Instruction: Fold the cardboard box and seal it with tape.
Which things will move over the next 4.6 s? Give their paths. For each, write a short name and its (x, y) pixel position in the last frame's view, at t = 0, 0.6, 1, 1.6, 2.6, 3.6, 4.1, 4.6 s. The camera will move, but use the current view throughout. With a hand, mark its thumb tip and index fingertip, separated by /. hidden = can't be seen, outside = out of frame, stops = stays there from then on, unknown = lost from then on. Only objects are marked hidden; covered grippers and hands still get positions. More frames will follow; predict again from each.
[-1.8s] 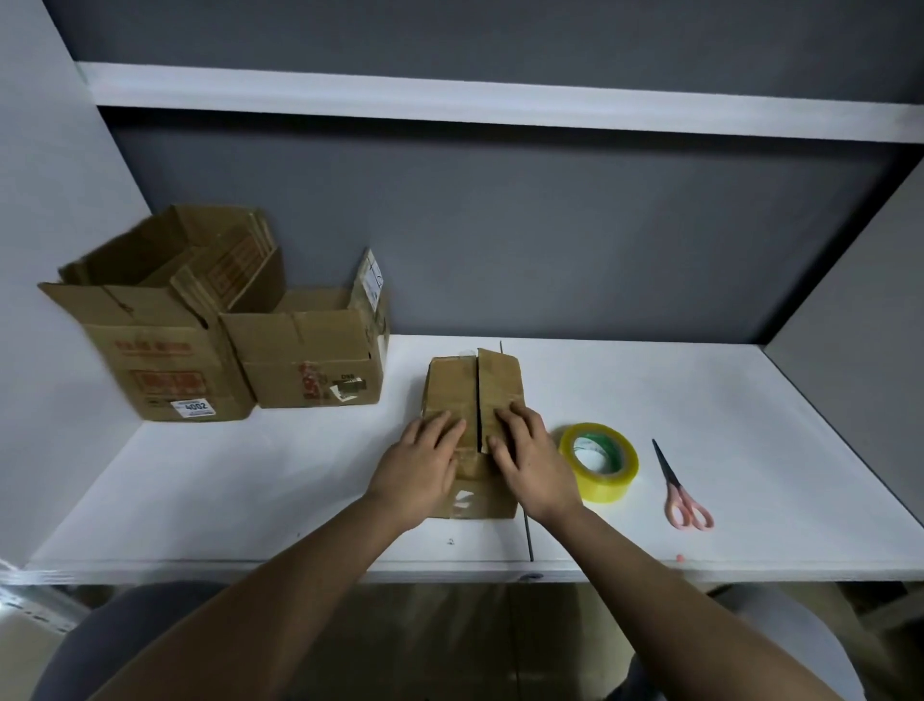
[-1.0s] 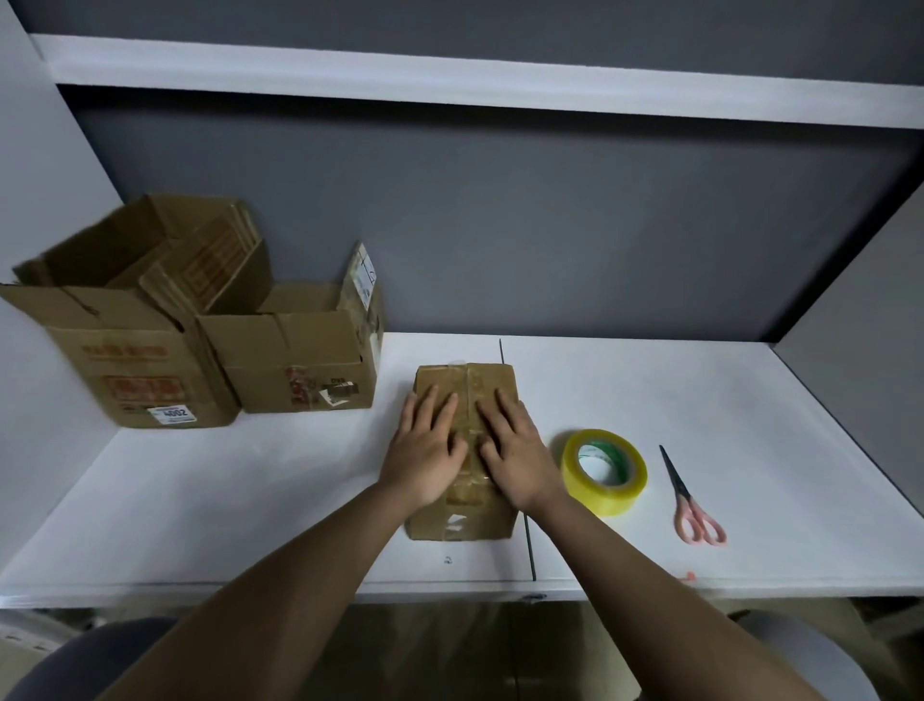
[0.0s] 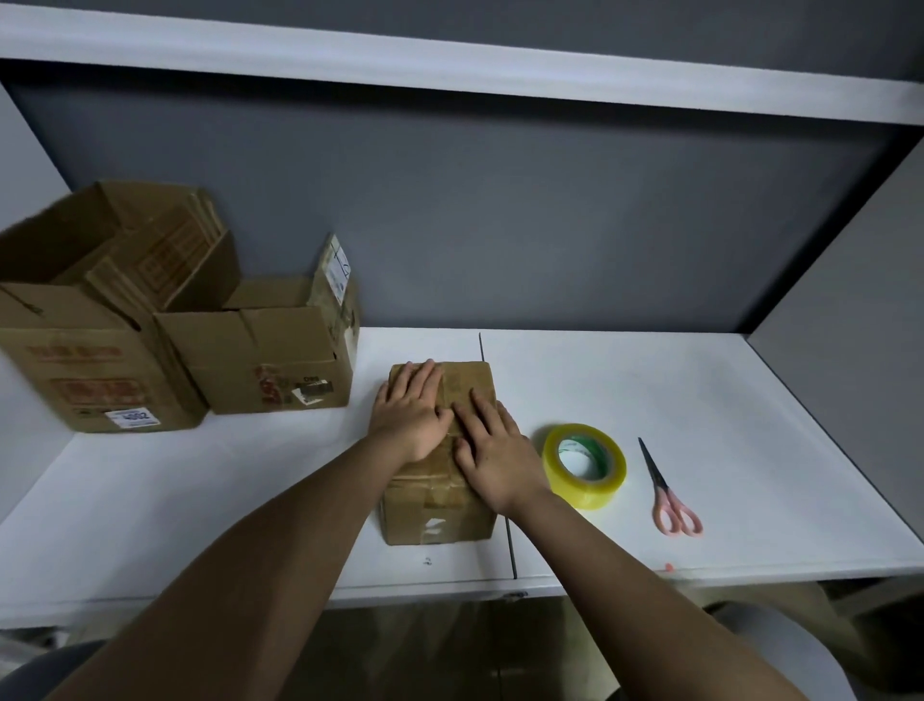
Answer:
yellowish packing tape roll: (583, 464) (583, 464) (581, 462) (607, 443) (450, 380) (451, 384) (415, 412) (443, 436)
left hand: (443, 401)/(438, 361) (575, 470)/(579, 447) (590, 483)/(591, 470) (609, 479)/(610, 459) (461, 350)/(455, 362) (466, 350)/(464, 368) (424, 343)/(446, 381) (440, 365)/(463, 395)
right hand: (459, 436)/(456, 398) (643, 451)/(618, 440) (671, 466)/(662, 456) (642, 424)/(638, 400) (495, 270)/(497, 289) (514, 241)/(514, 251) (528, 135)/(528, 153) (493, 196)/(494, 210)

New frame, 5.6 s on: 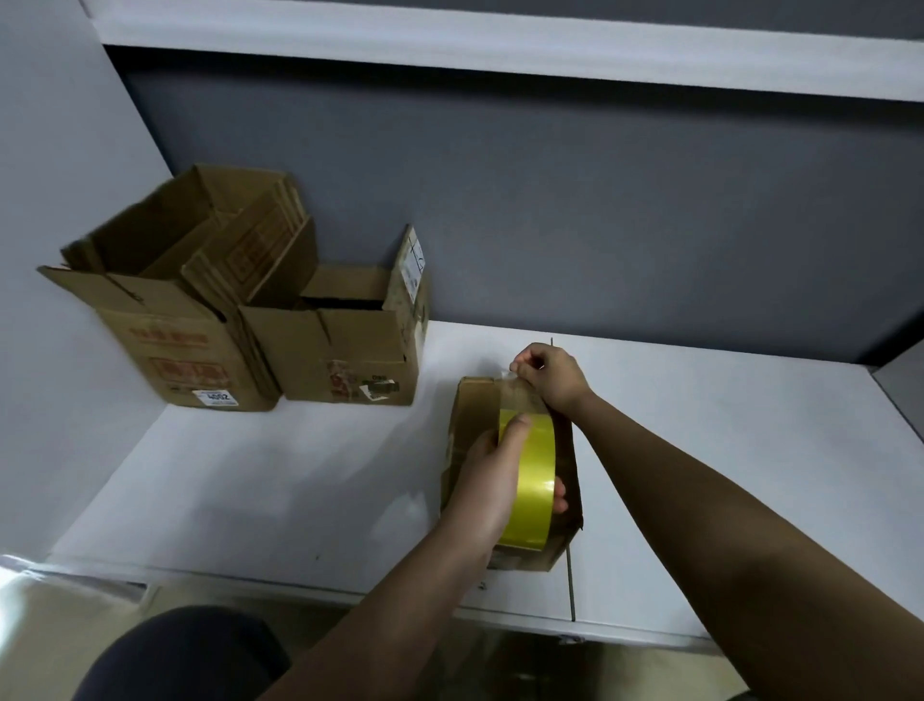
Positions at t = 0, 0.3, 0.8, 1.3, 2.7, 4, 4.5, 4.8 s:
small brown cardboard box: (511, 471) (511, 471) (511, 471) (511, 471) (510, 476) (517, 469) (494, 462) (493, 460)
yellowish packing tape roll: (525, 481) (525, 479) (524, 477) (525, 475) (515, 470) (497, 484) (438, 427) (433, 427)
left hand: (525, 411)/(534, 435) (523, 406)/(537, 432) (520, 404)/(529, 428) (513, 403)/(528, 427) (521, 400)/(536, 428) (517, 426)/(530, 453) (477, 432)/(446, 387) (474, 435)/(445, 392)
right hand: (516, 366)/(513, 371) (508, 368)/(508, 373) (505, 372)/(512, 378) (522, 380)/(516, 381) (523, 441)/(523, 423) (546, 411)/(532, 366) (532, 433)/(549, 380) (523, 472)/(506, 366)

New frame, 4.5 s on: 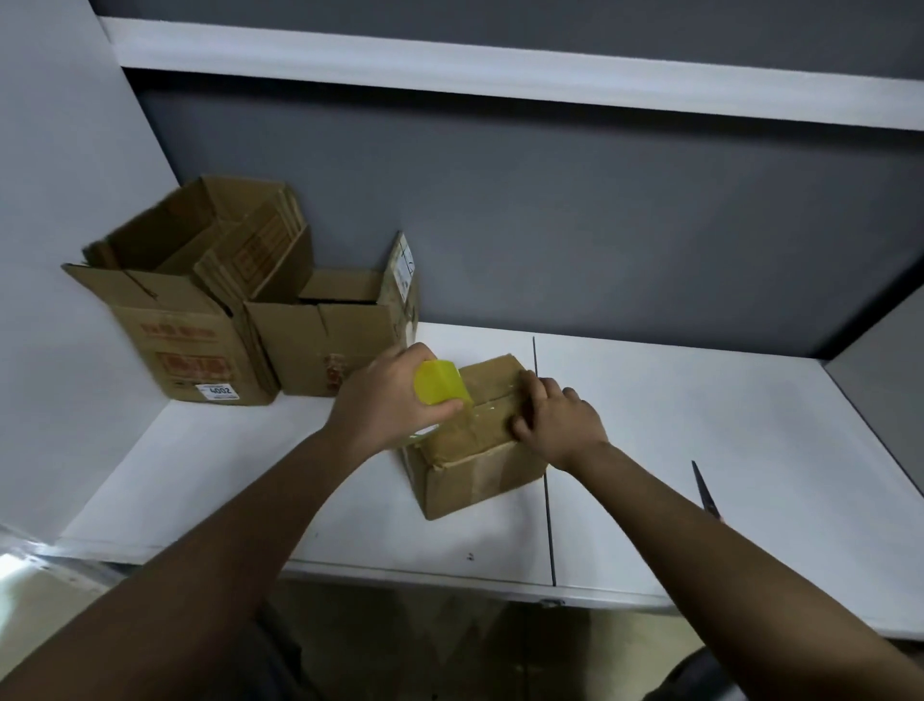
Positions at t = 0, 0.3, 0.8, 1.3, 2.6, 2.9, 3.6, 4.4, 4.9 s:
small brown cardboard box: (479, 438) (478, 434) (465, 426) (465, 428) (458, 423) (457, 425) (469, 412) stops
yellowish packing tape roll: (429, 399) (425, 400) (406, 401) (399, 398) (350, 432) (350, 441) (377, 449) (327, 484) (365, 479)
left hand: (463, 402)/(436, 365) (460, 405)/(434, 369) (449, 400)/(429, 361) (447, 389)/(425, 364) (393, 415)/(404, 375) (386, 425)/(395, 391) (377, 453)/(376, 395) (362, 466)/(375, 425) (388, 475)/(390, 442)
right hand: (513, 412)/(528, 365) (505, 445)/(489, 353) (489, 438)/(495, 353) (488, 431)/(490, 367) (431, 459)/(441, 383) (432, 462)/(433, 391) (412, 405)/(419, 376) (412, 407)/(419, 377) (404, 414)/(418, 375)

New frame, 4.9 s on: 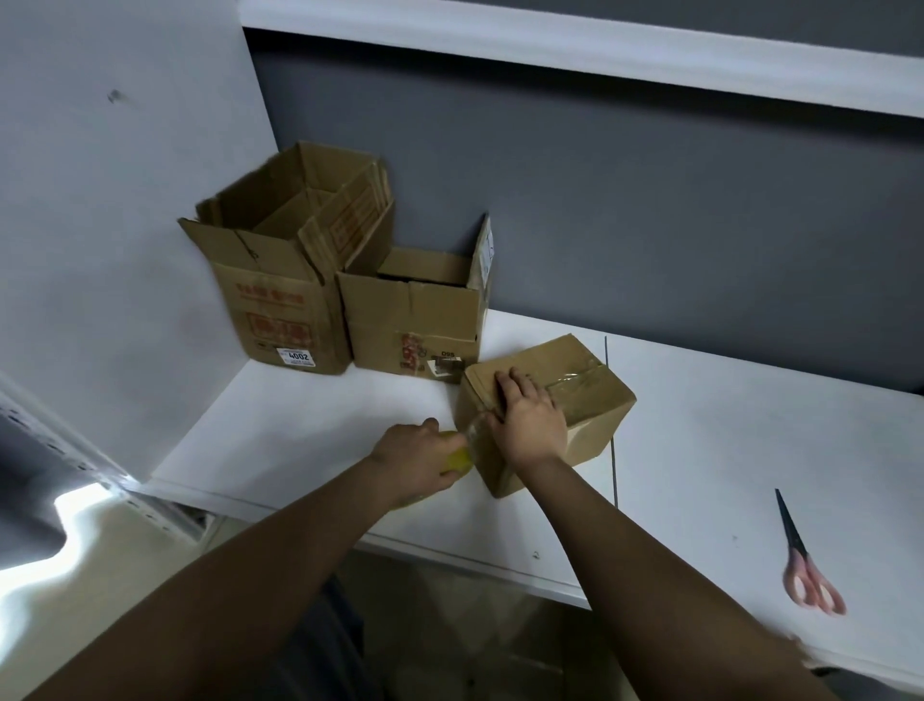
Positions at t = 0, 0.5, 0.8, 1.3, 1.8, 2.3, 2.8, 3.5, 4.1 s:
small brown cardboard box: (546, 411) (566, 407) stops
yellowish packing tape roll: (436, 463) (480, 467) (479, 476) (486, 490) (488, 483) (467, 481) (467, 481) (467, 481) (485, 494)
pink-handled scissors: (803, 558) (803, 558) (803, 558) (803, 558) (803, 558) (810, 559) (817, 560) (745, 482) (604, 531)
left hand: (467, 463)/(469, 429) (508, 473)/(509, 430) (511, 485)/(499, 438) (510, 484)/(495, 436) (515, 484)/(497, 438) (607, 478)/(593, 463) (726, 505)/(716, 480) (617, 459)/(612, 442) (506, 483)/(493, 442)
right hand: (486, 403)/(502, 365) (524, 417)/(531, 370) (519, 416)/(531, 365) (523, 418)/(532, 365) (538, 394)/(558, 358) (785, 522)/(764, 506) (819, 562)/(840, 577) (748, 519)/(739, 526) (603, 541)/(622, 564)

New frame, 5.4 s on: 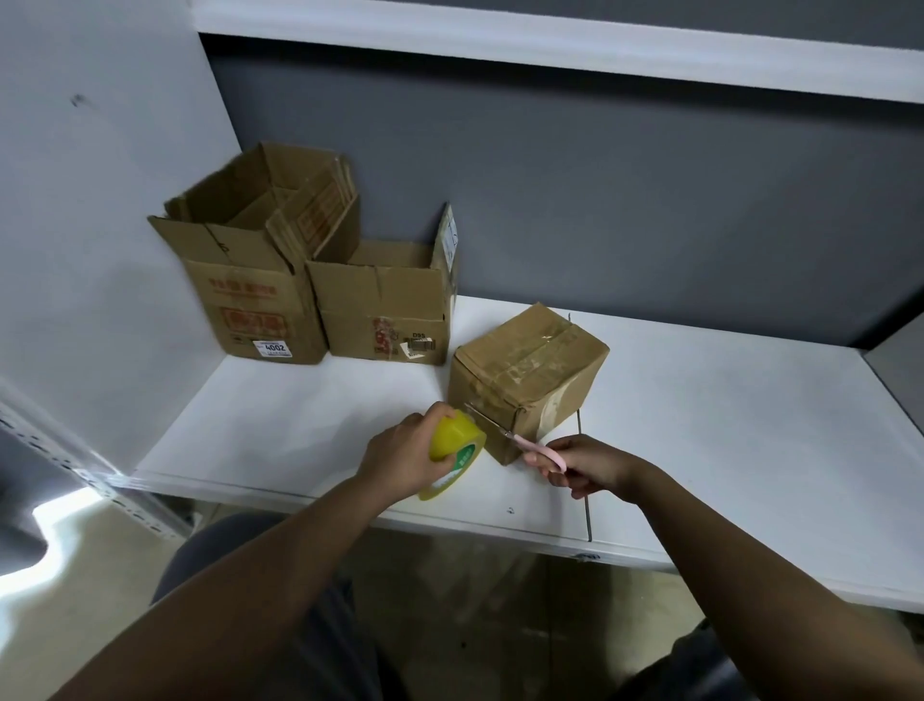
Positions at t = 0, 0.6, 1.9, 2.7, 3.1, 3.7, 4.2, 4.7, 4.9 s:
yellowish packing tape roll: (450, 452) (423, 438) (310, 417) (306, 430) stops
pink-handled scissors: (518, 439) (518, 441) (397, 434) stops
left hand: (460, 452)/(452, 405) (427, 452)/(431, 405) (284, 481)/(324, 436) (492, 432)/(478, 379) (522, 412)/(483, 381) (469, 402)/(462, 373) (528, 375)/(494, 345) (573, 369)/(557, 325) (567, 387)/(559, 344)
right hand: (522, 451)/(542, 472) (520, 449)/(549, 474) (394, 428)/(418, 433) (496, 374)/(499, 352) (504, 384)/(501, 351) (499, 398)/(499, 363) (529, 358)/(566, 322) (567, 332)/(560, 340) (564, 331)/(558, 346)

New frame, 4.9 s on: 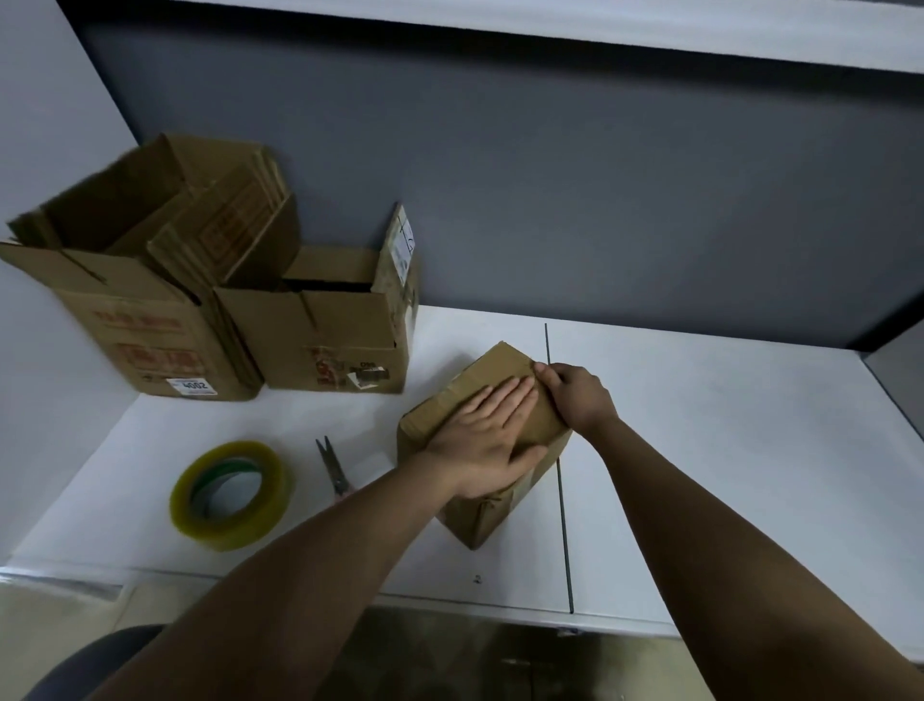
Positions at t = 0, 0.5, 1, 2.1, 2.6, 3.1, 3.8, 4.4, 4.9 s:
small brown cardboard box: (487, 439) (487, 436) (489, 449) (510, 476) (502, 501) stops
yellowish packing tape roll: (231, 493) (231, 493) (231, 493) (231, 493) (227, 487) (248, 480) (414, 420) (479, 455) (484, 435)
left hand: (541, 436)/(531, 380) (461, 444)/(403, 435) (469, 466)/(407, 447) (483, 470)/(450, 428) (278, 513)/(251, 459) (258, 500)/(246, 487) (421, 488)/(397, 475) (509, 518)/(487, 453) (514, 432)/(500, 422)
right hand: (538, 361)/(532, 374) (551, 371)/(547, 399) (545, 384)/(547, 422) (551, 437)/(555, 441) (478, 415)/(467, 407) (325, 469)/(337, 442) (450, 416)/(452, 402) (537, 391)/(539, 403) (566, 375)/(565, 382)

